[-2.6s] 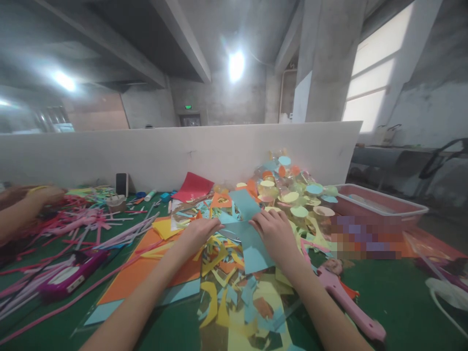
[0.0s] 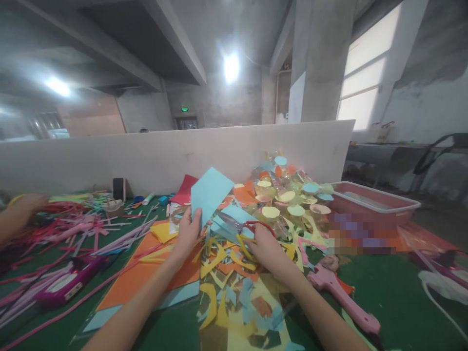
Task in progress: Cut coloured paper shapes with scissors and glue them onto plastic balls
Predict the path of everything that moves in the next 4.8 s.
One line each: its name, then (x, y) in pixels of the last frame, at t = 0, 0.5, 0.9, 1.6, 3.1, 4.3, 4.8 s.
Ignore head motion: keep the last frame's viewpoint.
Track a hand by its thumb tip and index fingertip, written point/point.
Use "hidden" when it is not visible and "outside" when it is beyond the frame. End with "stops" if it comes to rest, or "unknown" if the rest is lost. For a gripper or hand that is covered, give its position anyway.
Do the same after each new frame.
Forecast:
folded light blue paper: (209, 194) (201, 195) (209, 195) (218, 199) (226, 204) (226, 203) (229, 208)
left hand: (203, 208)/(203, 211) (198, 207)/(198, 212) (205, 209)/(205, 211) (212, 212)/(210, 215) (220, 216)/(217, 216) (220, 216)/(216, 220) (225, 220)/(220, 225)
right hand: (249, 239)/(252, 234) (239, 223)/(246, 228) unknown

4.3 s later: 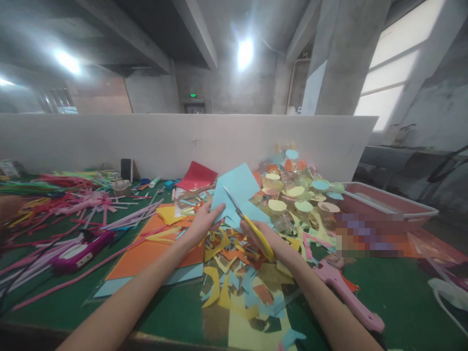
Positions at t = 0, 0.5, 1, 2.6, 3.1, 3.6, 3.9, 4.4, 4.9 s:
scissors with yellow and red handles: (246, 220) (247, 221) (247, 221) (255, 213) (256, 210) (261, 207) (262, 208) (262, 207) (263, 213)
folded light blue paper: (234, 191) (237, 196) (239, 200) (234, 209) (236, 212) (235, 209) stops
left hand: (228, 203)/(222, 207) (232, 208)/(226, 212) (235, 210)/(230, 213) (241, 223)/(236, 218) (241, 233)/(240, 225) unknown

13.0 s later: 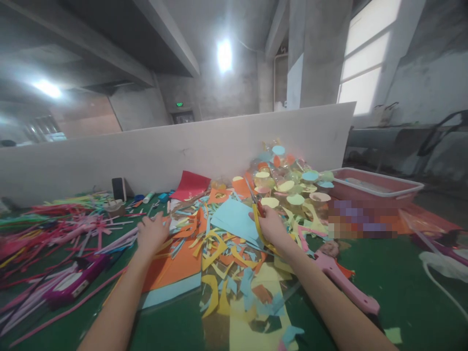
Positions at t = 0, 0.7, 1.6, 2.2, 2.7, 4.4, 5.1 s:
scissors with yellow and red handles: (255, 209) (261, 202) (258, 203) (257, 205) (256, 204) hidden (242, 222)
folded light blue paper: (233, 217) (233, 217) (229, 216) (236, 220) (226, 219) (207, 184) (219, 188)
left hand: (169, 218)/(164, 214) (245, 235)/(248, 229) (215, 210)/(219, 207) (230, 212)/(221, 207) (225, 215)/(213, 202) (212, 198)/(211, 202) (214, 200)/(213, 207)

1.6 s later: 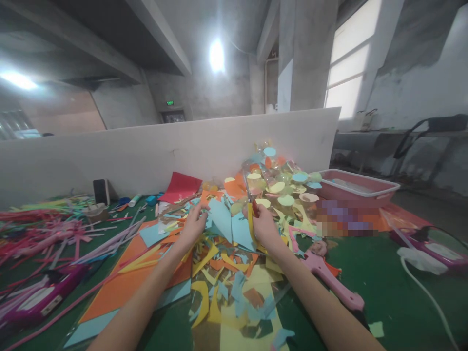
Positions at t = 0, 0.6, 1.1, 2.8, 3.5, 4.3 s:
scissors with yellow and red handles: (250, 205) (249, 208) (248, 206) hidden (234, 225) (233, 225)
folded light blue paper: (221, 219) (228, 223) (217, 222) (197, 186) (210, 191) (210, 192)
left hand: (206, 212)/(210, 210) (222, 215)/(213, 210) (216, 218)/(204, 204) (202, 201)/(202, 205) (204, 202)/(204, 210) (205, 203)/(204, 211)

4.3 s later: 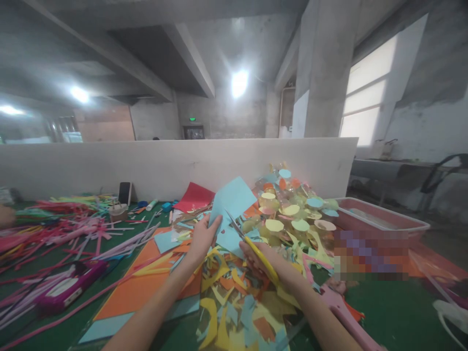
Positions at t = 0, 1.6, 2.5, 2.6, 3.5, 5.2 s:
scissors with yellow and red handles: (249, 242) hidden (249, 241) (249, 241) (252, 239) (275, 227)
folded light blue paper: (232, 207) (236, 211) (242, 216) (242, 215) (245, 219) (248, 244)
left hand: (223, 216)/(220, 223) (230, 221)/(226, 235) (235, 224)/(230, 236) (235, 224)/(229, 235) (237, 227)/(234, 228) (249, 259)/(244, 233)

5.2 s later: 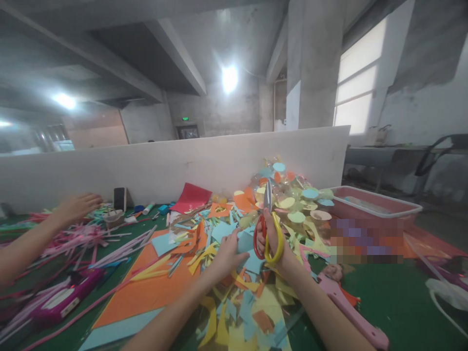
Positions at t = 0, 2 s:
folded light blue paper: (245, 241) (155, 235)
left hand: (247, 255)/(240, 230) (145, 245)/(144, 225)

